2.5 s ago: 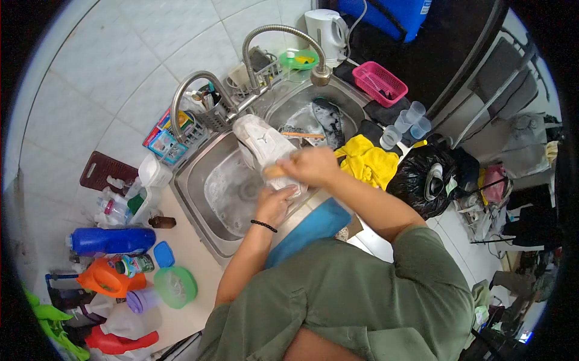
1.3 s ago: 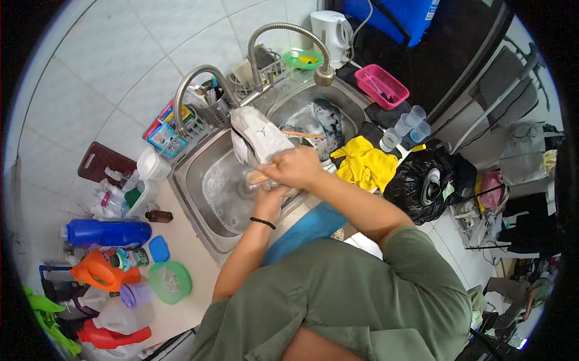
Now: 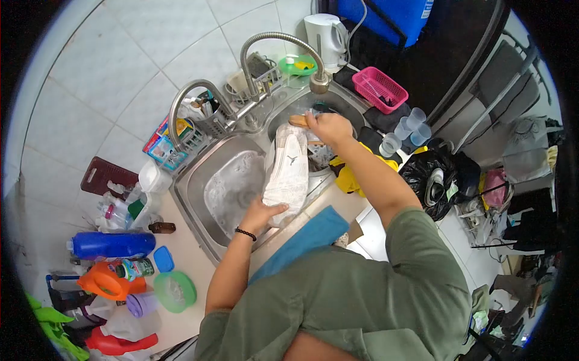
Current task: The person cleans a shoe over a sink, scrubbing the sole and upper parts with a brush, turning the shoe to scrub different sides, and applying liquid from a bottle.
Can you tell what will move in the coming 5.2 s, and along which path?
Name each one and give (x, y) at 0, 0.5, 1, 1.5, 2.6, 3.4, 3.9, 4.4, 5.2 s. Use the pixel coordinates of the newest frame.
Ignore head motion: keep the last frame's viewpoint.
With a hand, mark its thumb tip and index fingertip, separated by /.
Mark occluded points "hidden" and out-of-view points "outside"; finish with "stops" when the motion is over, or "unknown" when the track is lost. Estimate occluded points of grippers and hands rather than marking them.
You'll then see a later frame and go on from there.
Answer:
white sneaker with tan sole: (288, 173) (287, 171) (285, 174) (252, 183) (218, 194) (209, 170) (250, 164) (274, 175) (272, 158)
wooden scrub brush with white bristles: (301, 122) (284, 174) (293, 143) (289, 128) hidden hidden hidden hidden hidden
left hand: (287, 207)/(277, 196) (286, 206)/(275, 196) (279, 197)/(271, 193) (245, 211)/(242, 202) (208, 192)/(206, 186) (206, 172)/(203, 168) (203, 183)/(216, 172) (242, 188)/(256, 185) (263, 191)/(240, 175)
right hand: (302, 123)/(316, 127) (287, 163)/(302, 163) (300, 143)/(313, 147) (285, 128)/(290, 115) (201, 190)/(202, 168) (240, 152)/(244, 156) (269, 119)/(276, 127) (228, 133)/(223, 131) (308, 135)/(310, 135)

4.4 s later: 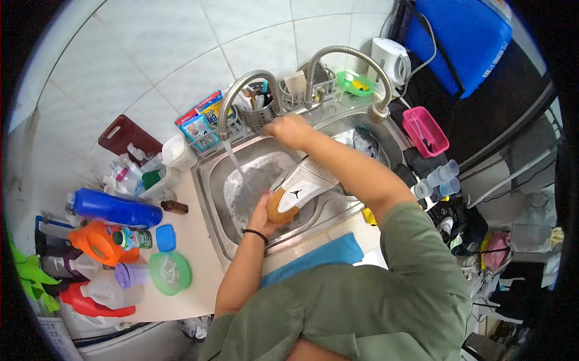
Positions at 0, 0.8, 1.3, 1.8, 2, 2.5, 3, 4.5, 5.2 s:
white sneaker with tan sole: (305, 187) (311, 171) (295, 178) (299, 177) (302, 185) (321, 199) (322, 203) (321, 210) (323, 211)
wooden scrub brush with white bristles: hidden hidden hidden (343, 138) (344, 145) (332, 120) (341, 146) (331, 210) (327, 200)
small dark brown brush: hidden hidden (334, 165) (327, 148) (324, 151) (329, 156) stops
left hand: (270, 191)/(284, 192) (293, 202)/(275, 180) (285, 211)/(264, 194) (281, 213)/(257, 192) (281, 218)/(256, 196) (290, 220)/(282, 191) (297, 219)/(295, 184) (319, 232)/(315, 190) (320, 231)/(312, 191)
right hand: (274, 134)/(269, 130) (345, 156)/(346, 156) (329, 160)/(329, 153) (337, 138)/(341, 146) (331, 139)/(350, 150) (332, 132)/(336, 116) (345, 136)/(336, 137) (328, 208)/(333, 199) (324, 196)/(329, 190)

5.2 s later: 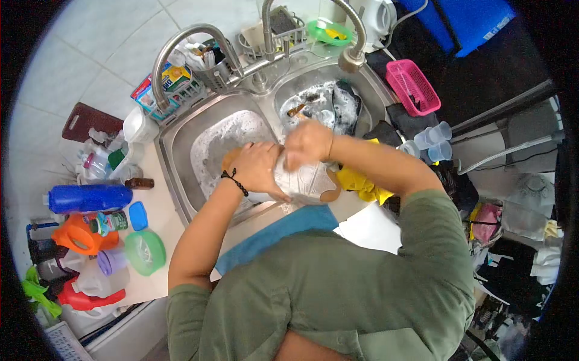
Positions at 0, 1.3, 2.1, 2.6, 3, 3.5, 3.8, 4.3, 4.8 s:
white sneaker with tan sole: (288, 175) (286, 172) (289, 175) (287, 175) (289, 174) (286, 165) (291, 158) (299, 146) (293, 144)
wooden scrub brush with white bristles: (292, 162) (308, 192) (314, 137) (303, 165) (300, 144) (256, 112) (284, 114) (325, 120) (299, 143)
left hand: (284, 199)/(275, 153) (284, 196)/(282, 149) (283, 197)/(281, 151) (283, 201)/(279, 155) (282, 201)/(278, 154) (267, 188)/(276, 143) (284, 173)/(287, 123) (295, 167)/(295, 118) (281, 172)/(266, 111)
right hand: (288, 159)/(296, 150) (306, 170)/(314, 161) (308, 137)/(316, 137) (299, 160)/(302, 158) (298, 139)/(313, 140) (254, 144)/(235, 117) (168, 79)/(148, 59) (323, 129)/(321, 110) (304, 158)/(306, 134)

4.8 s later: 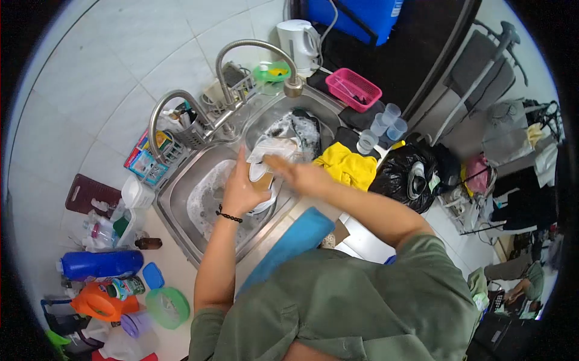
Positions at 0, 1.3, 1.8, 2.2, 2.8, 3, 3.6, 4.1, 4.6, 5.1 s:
white sneaker with tan sole: (270, 166) (258, 171) (268, 172) (268, 172) (270, 173) (269, 173) (271, 170) (268, 167) (263, 162) (265, 167)
wooden scrub brush with white bristles: (274, 164) (256, 173) (268, 165) (268, 170) (284, 152) (283, 159) (289, 169) (303, 162) (284, 159) (278, 142)
left hand: (267, 192)/(241, 147) (266, 199)/(220, 173) (270, 202)/(240, 178) (270, 206)/(242, 181) (274, 211)/(249, 182) (264, 189)/(248, 177) (244, 186)/(247, 186) (243, 187)/(246, 184) (270, 191)/(248, 173) (273, 199)/(246, 178)
right hand: (281, 174)/(277, 156) (265, 180)/(257, 167) (273, 171)/(287, 163) (272, 176)/(287, 168) (284, 158)/(300, 158) (285, 168)/(302, 166) (291, 177)/(299, 174) (304, 168)/(305, 172) (287, 163)/(300, 166) (280, 148)/(292, 146)

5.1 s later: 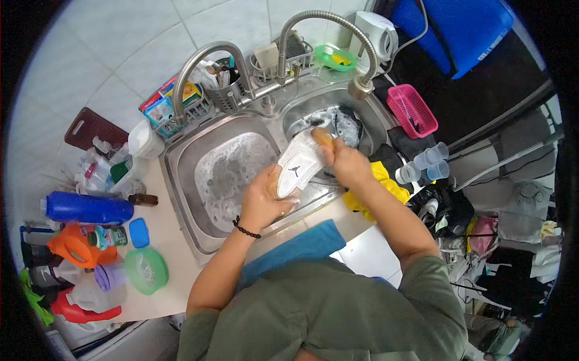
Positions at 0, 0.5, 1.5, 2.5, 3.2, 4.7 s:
white sneaker with tan sole: (299, 164) (300, 167) (292, 166) (281, 187) (278, 190) (281, 206)
wooden scrub brush with white bristles: (322, 140) (322, 140) (292, 149) (299, 144) (317, 133) (267, 184)
left hand: (296, 203)/(274, 169) (297, 204)/(277, 171) (286, 197)/(262, 167) (265, 187)/(264, 180) (259, 201)/(257, 189) (265, 203)/(272, 198)
right hand: (322, 149)/(334, 149) (322, 147)/(336, 148) (302, 146)/(316, 152) (308, 141)/(316, 141) (311, 136)/(324, 133) (272, 177)/(292, 168)

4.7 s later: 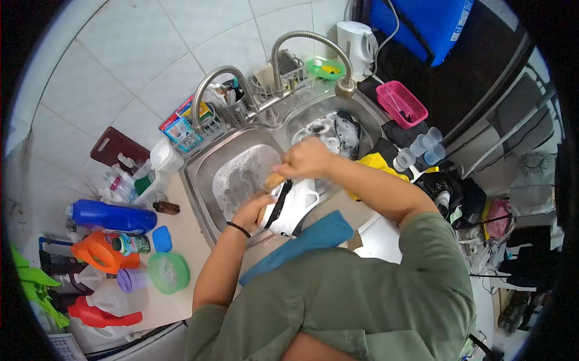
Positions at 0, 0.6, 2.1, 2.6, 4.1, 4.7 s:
white sneaker with tan sole: (289, 200) (280, 190) (280, 189) (282, 183) (294, 175) (302, 168)
wooden scrub brush with white bristles: (275, 180) (286, 141) (288, 145) (310, 121) (276, 122) (298, 123)
left hand: (274, 197)/(281, 195) (261, 198)/(269, 198) (262, 196)/(269, 193) (260, 200)/(269, 191) (287, 165)/(269, 141) (288, 183)/(263, 169)
right hand: (278, 172)/(295, 164) (292, 130)/(304, 135) (295, 129)/(302, 133) (312, 112)/(314, 123) (271, 112)/(279, 119) (294, 117)/(307, 124)

